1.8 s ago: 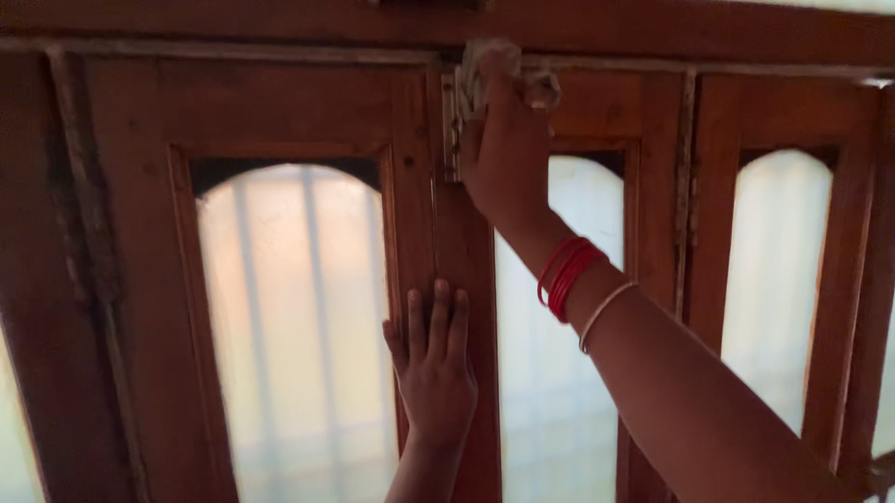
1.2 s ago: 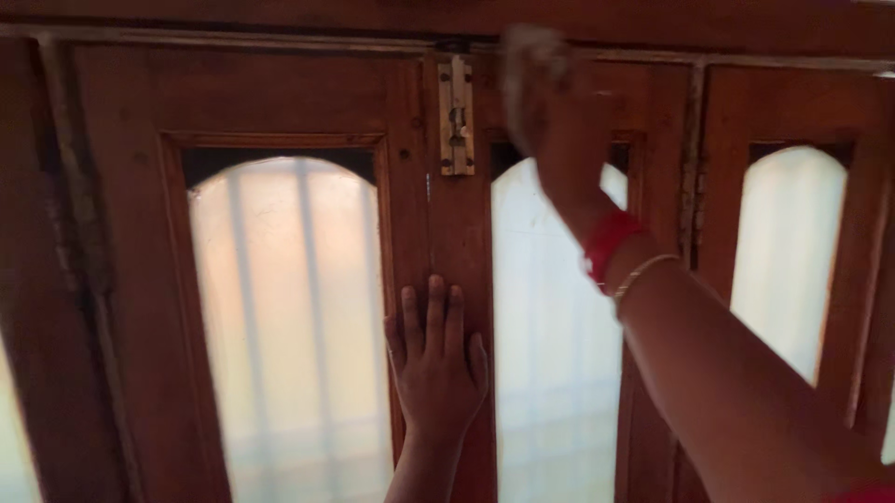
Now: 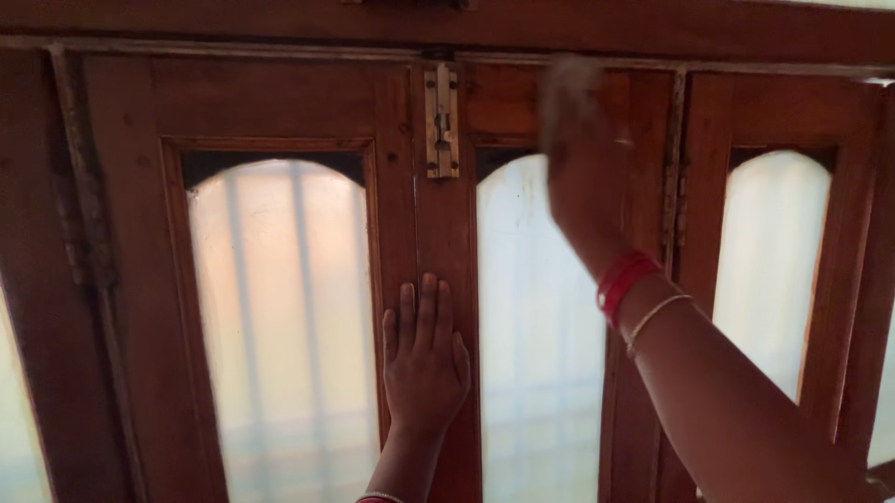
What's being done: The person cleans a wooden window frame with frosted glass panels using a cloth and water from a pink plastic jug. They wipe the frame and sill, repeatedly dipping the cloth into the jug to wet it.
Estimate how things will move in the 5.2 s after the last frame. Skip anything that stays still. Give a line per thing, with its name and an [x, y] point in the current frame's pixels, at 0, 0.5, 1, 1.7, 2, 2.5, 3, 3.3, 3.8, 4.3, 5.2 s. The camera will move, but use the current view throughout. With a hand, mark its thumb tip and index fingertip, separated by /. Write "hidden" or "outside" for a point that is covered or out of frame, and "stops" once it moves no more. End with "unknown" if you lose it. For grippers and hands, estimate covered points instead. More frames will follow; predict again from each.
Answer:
grey cleaning cloth: [569, 84] [575, 112] [570, 150] [492, 229] [499, 346] [584, 191] [489, 185] [587, 179] [612, 366] [606, 472] [422, 279]
left hand: [454, 333]/[441, 282] [455, 332]/[440, 282] [455, 333]/[442, 283] [455, 329]/[442, 281] [461, 330]/[441, 282] [459, 336]/[441, 286] [460, 344]/[443, 296] [460, 349]/[444, 300] [461, 357]/[443, 312] [459, 368]/[442, 323] [441, 378]/[409, 336]
right hand: [554, 145]/[558, 93] [527, 182]/[534, 130] [570, 201]/[577, 151] [493, 288]/[478, 242] [509, 400]/[483, 357] [571, 251]/[575, 204] [498, 250]/[480, 202] [548, 235]/[556, 181] [579, 392]/[607, 348] [565, 482]/[599, 457] [430, 325]/[417, 288]

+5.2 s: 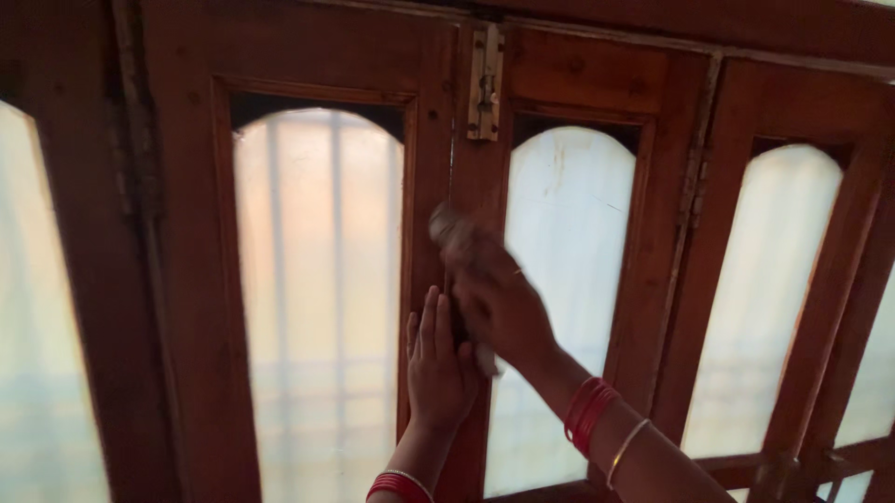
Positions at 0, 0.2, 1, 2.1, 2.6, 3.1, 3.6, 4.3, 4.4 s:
grey cleaning cloth: [459, 240] [455, 230] [343, 187] [368, 100] [240, 73] [395, 80] [260, 63] [302, 241] [359, 226]
left hand: [463, 335]/[437, 293] [440, 307]/[420, 266] [354, 178]/[331, 178] [438, 173]/[443, 95] [336, 71]/[287, 6] [464, 133]/[461, 47] [335, 99]/[270, 18] [409, 257]/[321, 204] [447, 253]/[383, 190]
right hand: [461, 284]/[454, 249] [448, 267]/[441, 225] [425, 260]/[408, 207] [468, 245]/[463, 226] [464, 241]/[459, 224] [466, 245]/[461, 226] [470, 250]/[463, 232] [462, 255]/[479, 219] [460, 253]/[480, 220]

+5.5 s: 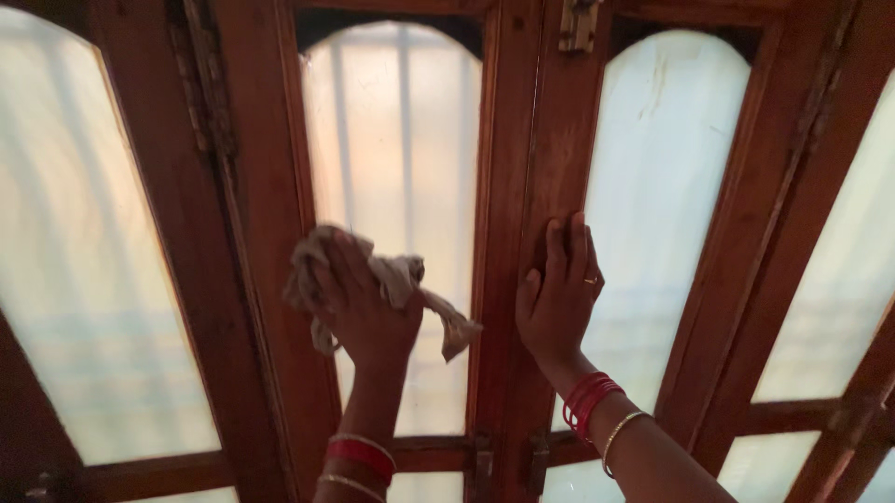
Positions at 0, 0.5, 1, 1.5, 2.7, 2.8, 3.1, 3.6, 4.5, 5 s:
grey cleaning cloth: [352, 272] [442, 322] [341, 327] [393, 459] [445, 448] [444, 445] [418, 458] [402, 455] [405, 486] [445, 499]
left hand: [405, 269]/[342, 237] [472, 355]/[472, 297] [391, 313]/[334, 282] [429, 454]/[372, 427] [384, 453]/[373, 429] [386, 451]/[372, 426] [399, 455]/[379, 424] [404, 467]/[409, 440] outside/[398, 471] outside/[433, 477]
right hand: [534, 269]/[558, 222] [527, 283]/[546, 235] [527, 292]/[548, 245] [512, 409]/[530, 366] [513, 441]/[521, 439] [513, 439]/[526, 431] [426, 474]/[459, 427] [437, 472]/[442, 435] [418, 502]/[439, 471] outside/[463, 501]

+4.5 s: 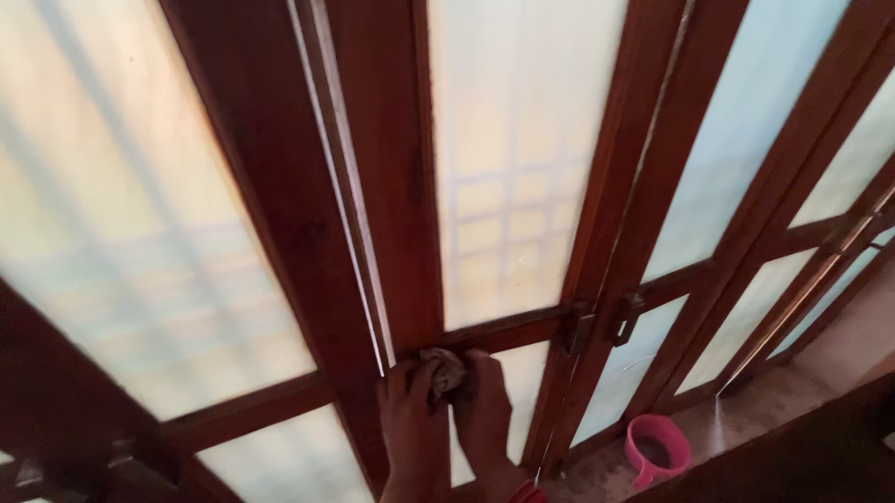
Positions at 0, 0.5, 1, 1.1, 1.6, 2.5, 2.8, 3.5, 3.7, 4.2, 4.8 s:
grey cleaning cloth: [443, 373] [488, 375] [510, 381] [506, 379] [450, 434] [531, 391] [516, 421] [491, 484] [488, 487] outside outside
left hand: [435, 394]/[434, 362] [462, 390]/[472, 360] [424, 404]/[422, 369] [427, 413]/[419, 379] [419, 480]/[399, 431] [406, 466]/[393, 443] [410, 469]/[395, 453] [408, 481]/[396, 452] [407, 482]/[393, 453] [395, 495]/[382, 464] [391, 493]/[377, 461]
right hand: [459, 383]/[473, 353] [469, 410]/[500, 372] [498, 394]/[538, 365] [483, 392]/[529, 362] [418, 462]/[418, 439] [522, 405]/[523, 379] [508, 431]/[519, 411] [482, 492]/[509, 474] [474, 497]/[502, 482] outside outside/[532, 499]

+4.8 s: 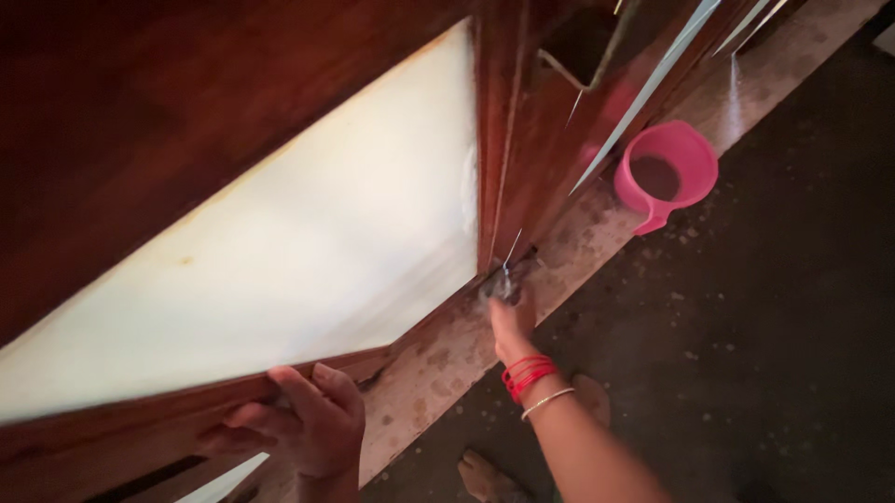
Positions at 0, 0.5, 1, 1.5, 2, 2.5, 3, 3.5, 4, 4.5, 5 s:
grey cleaning cloth: [501, 288] [550, 298] [600, 233] [610, 213] [675, 171] [719, 150] [597, 179] [627, 189] [595, 205] [607, 200] [601, 204]
pink plastic jug: [666, 170] [666, 170] [666, 170] [652, 165] [697, 129] [723, 115] stops
left hand: [326, 370]/[277, 364] [304, 379]/[240, 380] [423, 313]/[380, 305] [516, 212]/[479, 186] [505, 210]/[472, 188] [506, 209]/[479, 198] [587, 218]/[598, 194] [614, 203]/[596, 199] [582, 198]/[568, 210] [602, 215]/[602, 189] [605, 234]/[605, 205]
right hand: [493, 294]/[511, 275] [557, 304]/[569, 297] [606, 227]/[620, 221] [632, 192]/[627, 192] [696, 159]/[692, 155] [727, 146]/[728, 145] [606, 182]/[614, 162] [656, 168]/[648, 165] [627, 206]/[625, 201] [625, 221]/[630, 185] [615, 210]/[610, 190]

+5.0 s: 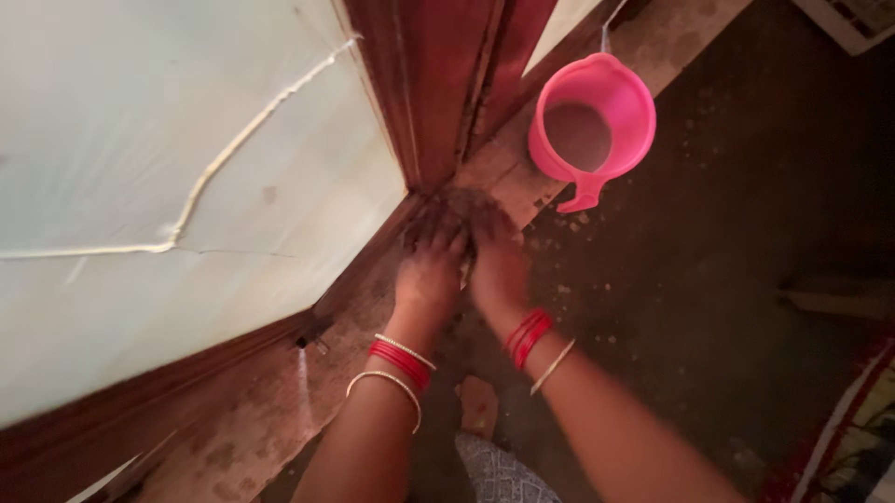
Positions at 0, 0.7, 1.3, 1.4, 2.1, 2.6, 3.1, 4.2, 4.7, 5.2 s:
grey cleaning cloth: [459, 224] [377, 335] [216, 493] outside outside outside outside outside outside outside
left hand: [466, 262]/[466, 223] [386, 395]/[375, 344] outside/[209, 499] outside outside outside outside outside outside outside
right hand: [475, 235]/[469, 206] [401, 381]/[381, 336] outside/[221, 484] outside outside outside outside outside outside outside

